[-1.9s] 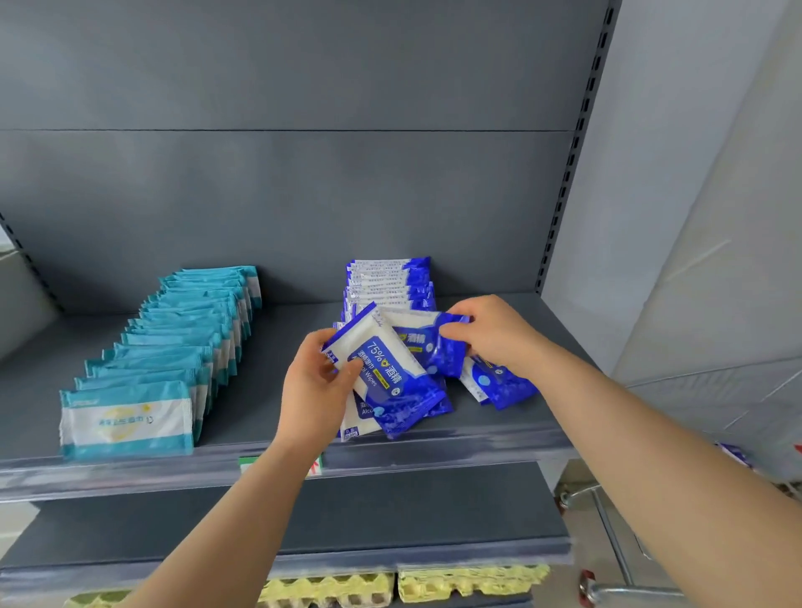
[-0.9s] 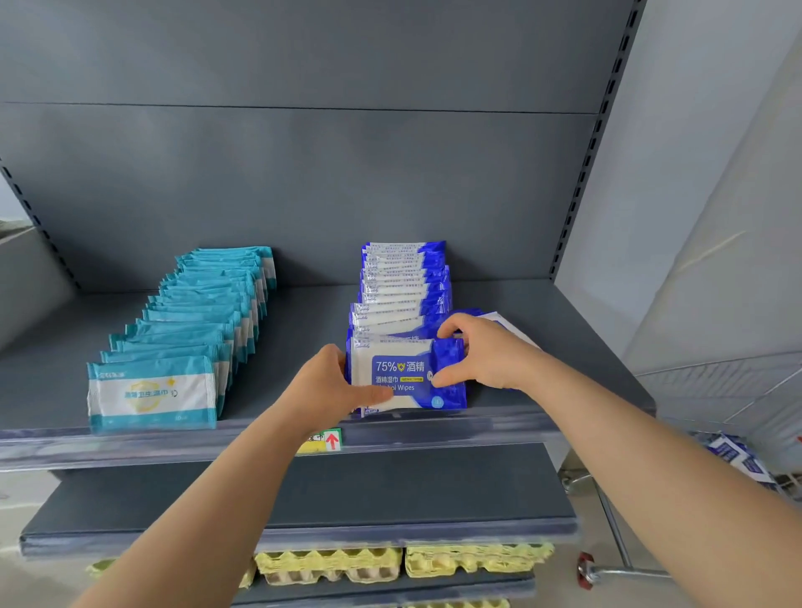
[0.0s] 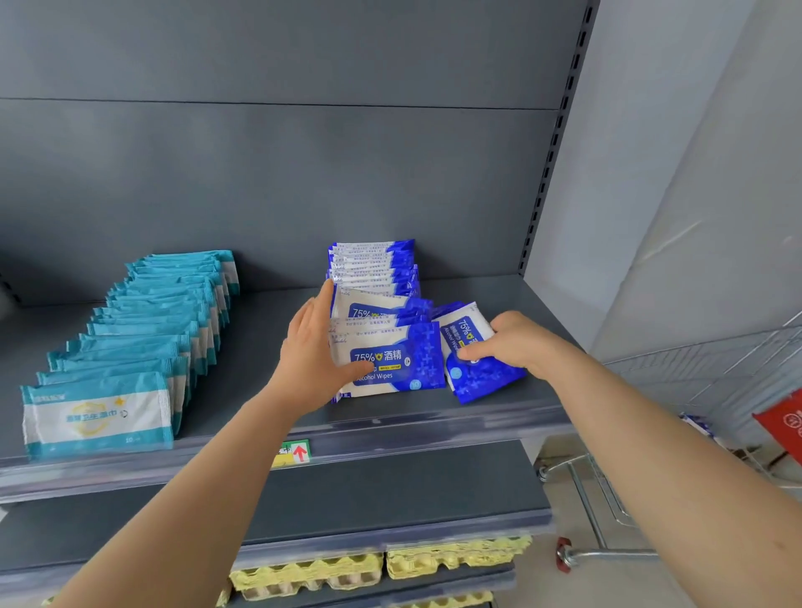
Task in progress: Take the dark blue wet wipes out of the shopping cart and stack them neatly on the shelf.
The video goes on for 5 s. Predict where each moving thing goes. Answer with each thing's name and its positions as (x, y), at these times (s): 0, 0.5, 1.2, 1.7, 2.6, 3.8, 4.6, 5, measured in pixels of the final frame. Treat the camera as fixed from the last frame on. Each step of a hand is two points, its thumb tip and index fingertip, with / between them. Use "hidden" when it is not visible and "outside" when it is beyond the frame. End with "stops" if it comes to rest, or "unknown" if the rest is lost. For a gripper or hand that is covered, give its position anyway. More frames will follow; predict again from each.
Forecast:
dark blue wet wipes pack: (474, 351) (518, 309) (474, 329) (442, 335) (394, 380) (397, 378) (353, 388) (353, 388)
dark blue wet wipes pack: hidden (461, 319) (414, 326) (368, 346) hidden hidden hidden hidden
left hand: (373, 359)/(331, 282) (364, 356)/(309, 315) (357, 352)/(347, 352) (362, 348)/(354, 331) (360, 376)/(340, 333) (366, 386)/(324, 305) (479, 328)/(464, 310) (706, 355)/(690, 342)
right hand: (456, 356)/(472, 353) (506, 320)/(502, 303) (459, 339)/(460, 320) (427, 341)/(430, 325) (400, 380)/(406, 343) (400, 384)/(400, 321) (516, 334)/(520, 303) (748, 367)/(745, 343)

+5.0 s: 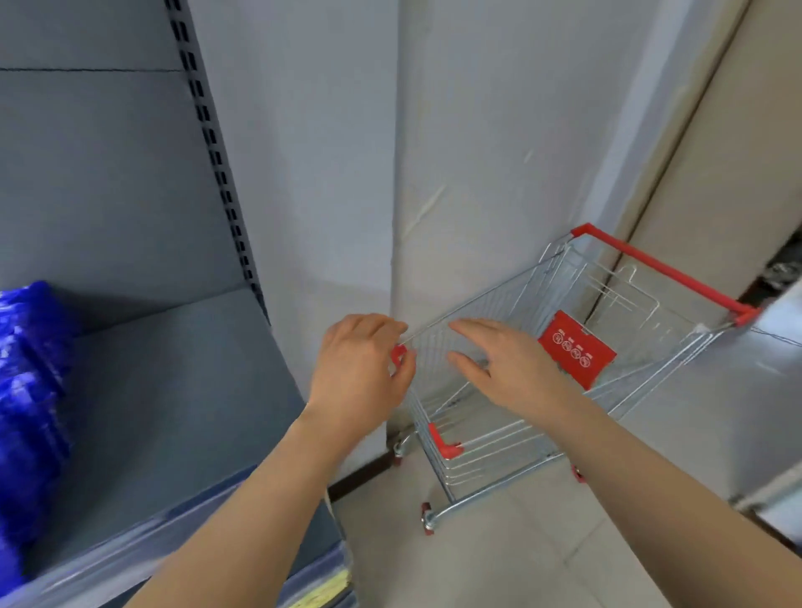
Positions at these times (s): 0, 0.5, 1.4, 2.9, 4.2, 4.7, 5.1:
dark blue wet wipes pack: (499, 370) (499, 370) (499, 370) (471, 368) (371, 347) outside outside
dark blue wet wipes pack: (517, 375) (517, 375) (517, 375) (500, 379) (418, 253) (144, 312) (30, 349)
left hand: (406, 354)/(398, 339) (520, 314)/(513, 304) (498, 361)/(493, 357) (469, 370)/(465, 365) (354, 348)/(344, 347) outside outside
right hand: (449, 353)/(451, 322) (571, 309)/(566, 297) (525, 356)/(524, 353) (499, 381)/(508, 369) (427, 251)/(427, 246) (169, 343)/(165, 304) (54, 356)/(60, 333)

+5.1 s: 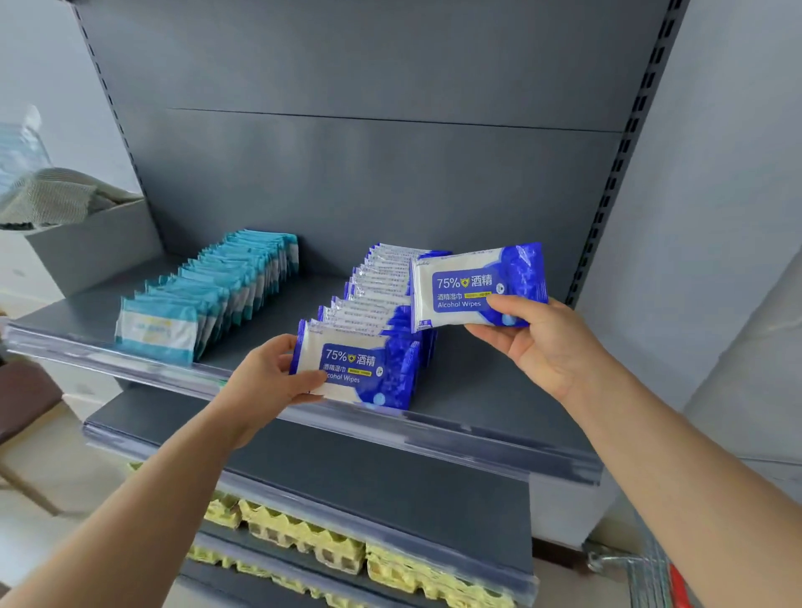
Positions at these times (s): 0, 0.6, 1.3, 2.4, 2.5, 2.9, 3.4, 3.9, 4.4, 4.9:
dark blue wet wipes pack: (356, 367) (324, 353) hidden hidden hidden hidden hidden hidden hidden hidden
dark blue wet wipes pack: (477, 287) (378, 348) (359, 352) (346, 376) (345, 374) (347, 373) (348, 374) (351, 375) (334, 368) (341, 372)
left hand: (322, 379)/(321, 355) (318, 347)/(319, 353) (343, 363)/(336, 338) (332, 355)/(344, 315) (332, 355)/(345, 312) (327, 355)/(358, 301) (329, 359)/(362, 267) (336, 360)/(357, 289) (325, 346)/(319, 334) (328, 366)/(324, 314)
right hand: (486, 297)/(485, 285) (390, 357)/(399, 347) (371, 361)/(414, 307) (355, 364)/(390, 305) (344, 363)/(394, 304) (352, 358)/(407, 291) (358, 358)/(412, 279) (359, 361)/(413, 289) (357, 369)/(403, 298) (363, 372)/(416, 297)

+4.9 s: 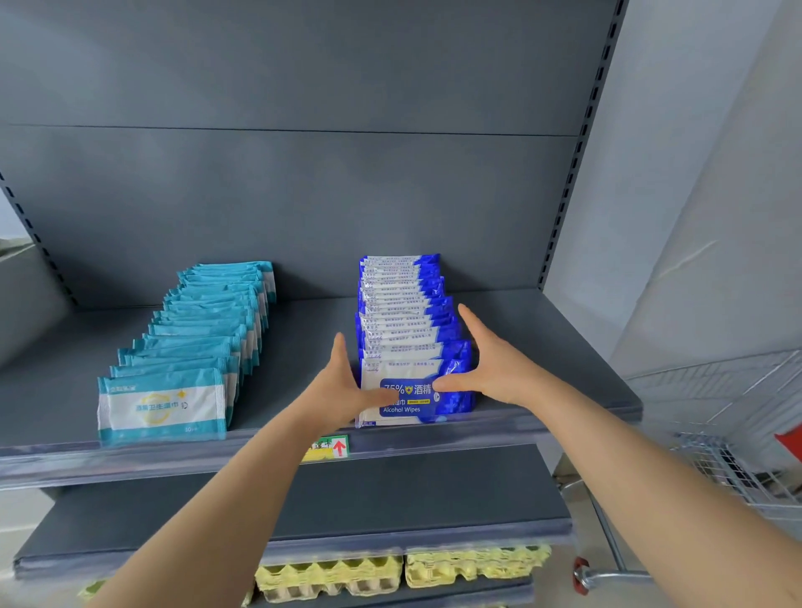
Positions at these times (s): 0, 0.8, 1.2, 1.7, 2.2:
left hand: (398, 390)/(360, 339) (394, 393)/(375, 356) (390, 404)/(374, 349) (282, 373)/(264, 333) (179, 396)/(154, 344)
right hand: (437, 387)/(456, 303) (447, 376)/(458, 321) (439, 384)/(434, 333) (377, 383)/(386, 330) (349, 379)/(368, 331)

